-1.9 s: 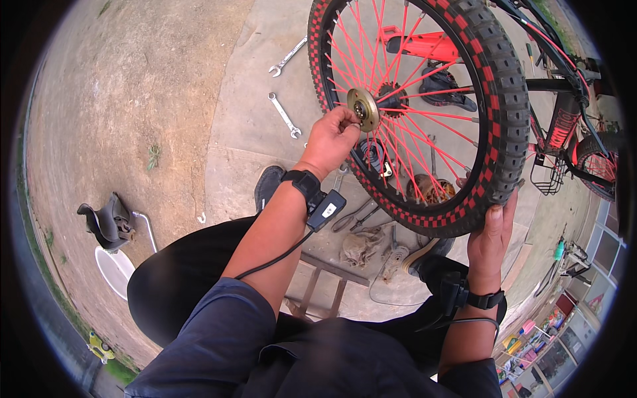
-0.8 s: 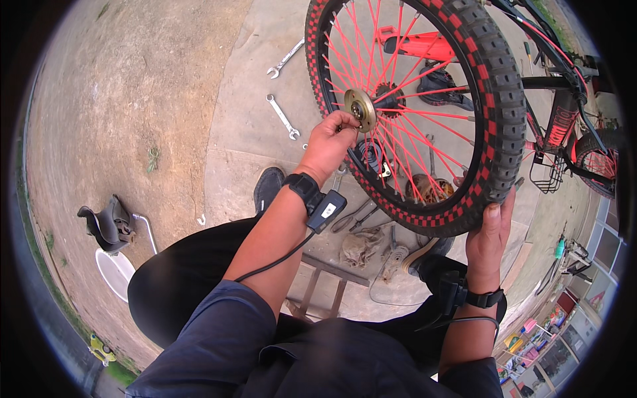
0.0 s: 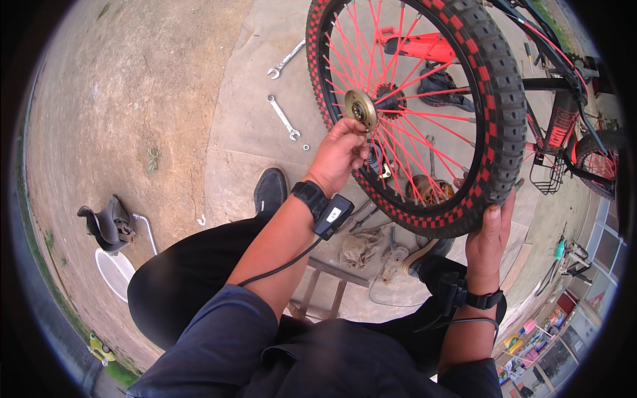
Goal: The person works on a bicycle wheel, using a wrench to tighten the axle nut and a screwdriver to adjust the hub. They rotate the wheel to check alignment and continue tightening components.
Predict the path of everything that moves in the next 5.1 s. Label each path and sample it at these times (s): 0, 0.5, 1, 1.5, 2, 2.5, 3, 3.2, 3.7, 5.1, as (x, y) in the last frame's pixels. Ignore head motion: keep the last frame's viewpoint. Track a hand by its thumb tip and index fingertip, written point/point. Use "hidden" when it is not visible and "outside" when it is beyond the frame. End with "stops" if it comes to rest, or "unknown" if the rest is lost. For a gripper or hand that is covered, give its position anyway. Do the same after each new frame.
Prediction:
left hand: (361, 138)/(361, 130) (352, 130)/(351, 123) (352, 121)/(349, 117) (354, 124)/(352, 122) (356, 126)/(355, 122) (357, 127)/(353, 128) (354, 127)/(352, 129) (337, 117)/(334, 119) (327, 112)/(327, 113) (353, 109)/(347, 108)
right hand: (493, 206)/(492, 169) (494, 207)/(492, 169) (494, 206)/(492, 168) (494, 207)/(493, 168) (494, 206)/(492, 169) (496, 206)/(495, 167) (495, 206)/(492, 168) (497, 207)/(492, 168) (460, 212)/(485, 175) (462, 211)/(486, 176)

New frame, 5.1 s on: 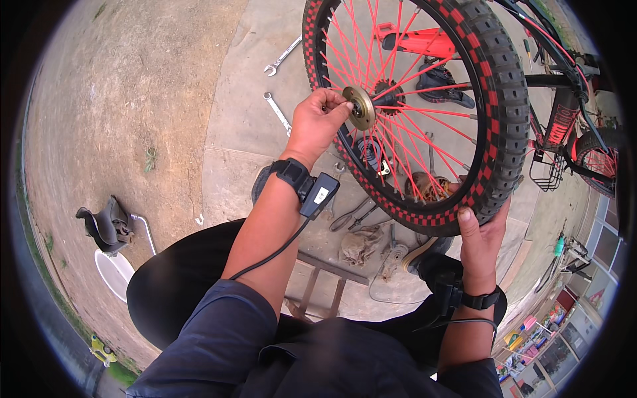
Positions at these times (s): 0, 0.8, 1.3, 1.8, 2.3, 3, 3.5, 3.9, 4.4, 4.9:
bicycle wheel with red spokes and checkered tire: (405, 101) (409, 103) (406, 102) (407, 102) (406, 103) (405, 100) (400, 91) (397, 89) (400, 84) (402, 95)
left hand: (350, 106)/(345, 105) (325, 112)/(322, 114) (347, 122)/(347, 119) (371, 137)/(355, 116) (377, 137)/(362, 116) (345, 128)/(342, 120) (319, 131)/(316, 122) (315, 125)/(316, 118) (308, 122)/(315, 117) (309, 123)/(315, 119)
right hand: (462, 209)/(487, 172) (462, 207)/(486, 180) (489, 166)/(505, 133) (488, 165)/(506, 134) (488, 165)/(505, 135) (466, 185)/(503, 157) (473, 173)/(491, 146) (493, 120)/(503, 87) (450, 181)/(483, 159) (473, 175)/(493, 153)

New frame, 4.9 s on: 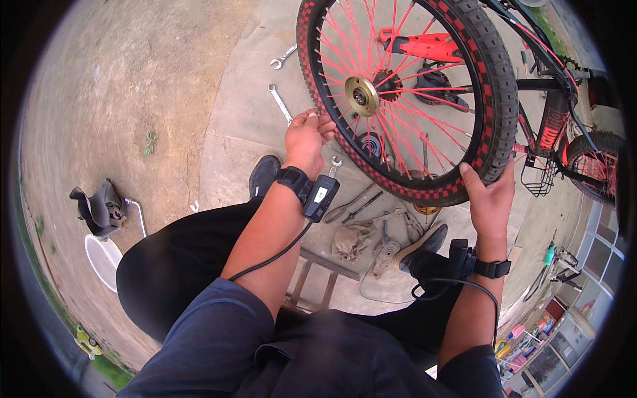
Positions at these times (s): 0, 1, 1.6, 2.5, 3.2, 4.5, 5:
left hand: (311, 114)/(317, 111) (332, 106)/(336, 100) (340, 105)/(345, 99) (342, 102)/(343, 96) (352, 102)/(350, 98) (321, 99)/(322, 95) (316, 99)/(324, 96)
right hand: (465, 165)/(485, 146) (474, 155)/(511, 126) (474, 154)/(508, 125) (474, 153)/(506, 125) (475, 151)/(508, 120) (477, 153)/(507, 125) (476, 156)/(502, 130)

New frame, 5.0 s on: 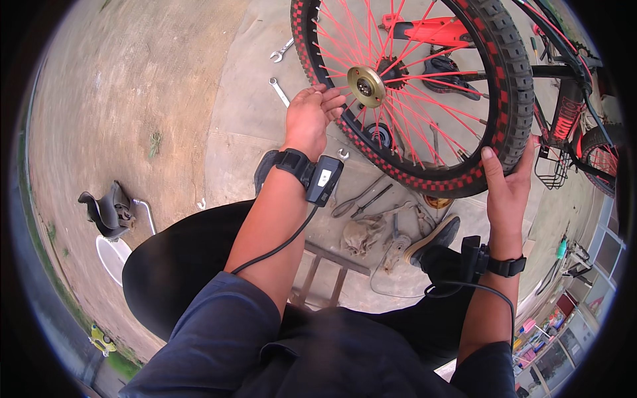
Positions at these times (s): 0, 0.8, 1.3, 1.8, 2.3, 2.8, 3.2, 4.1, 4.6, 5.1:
bicycle wheel with red spokes and checkered tire: (406, 77) (406, 76) (407, 77) (406, 76) (407, 77) (406, 77) (405, 76) (411, 56) (400, 55) (398, 66)
left hand: (316, 90)/(324, 87) (344, 87)/(348, 81) (350, 88)/(350, 82) (355, 90)/(351, 87) (359, 87)/(349, 81) (356, 86)/(346, 79) (346, 86)/(339, 80) (267, 32)/(264, 31) (282, 60)/(283, 57) (291, 65)/(297, 61)
right hand: (487, 149)/(515, 119) (490, 147)/(513, 117) (489, 147)/(514, 118) (487, 148)/(513, 117) (488, 147)/(513, 118) (489, 146)/(513, 118) (486, 146)/(512, 119) (475, 178)/(513, 151) (477, 195)/(497, 164) (479, 201)/(494, 177)

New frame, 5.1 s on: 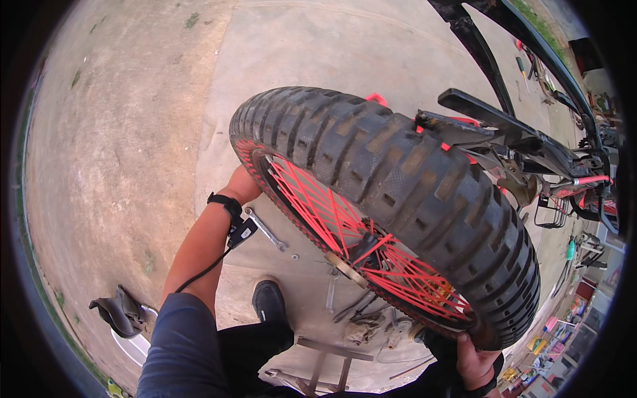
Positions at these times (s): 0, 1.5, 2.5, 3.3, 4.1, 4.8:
bicycle wheel with red spokes and checkered tire: (383, 224) (384, 223) (384, 224) (387, 246) stops
left hand: (268, 176)/(273, 169) (273, 188)/(271, 182) (265, 208)/(261, 203) outside outside outside
right hand: (463, 336)/(483, 305) (463, 336)/(477, 308) (460, 327)/(495, 293) outside/(477, 396) outside outside

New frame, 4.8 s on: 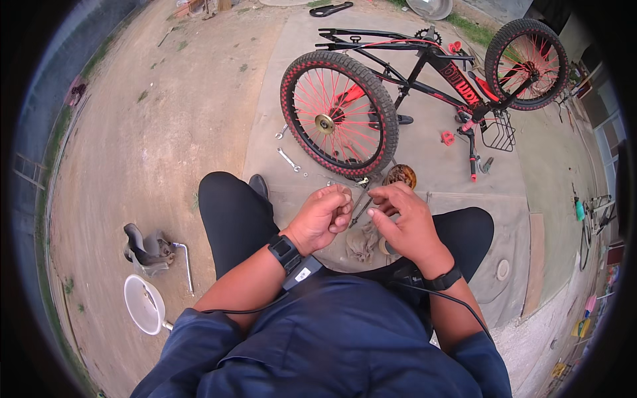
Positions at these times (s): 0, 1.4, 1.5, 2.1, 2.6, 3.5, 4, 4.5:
left hand: (349, 196)/(348, 200) (326, 131)/(325, 133) stops
right hand: (376, 212)/(376, 194) (409, 118)/(417, 104) (408, 118)/(416, 103) unknown

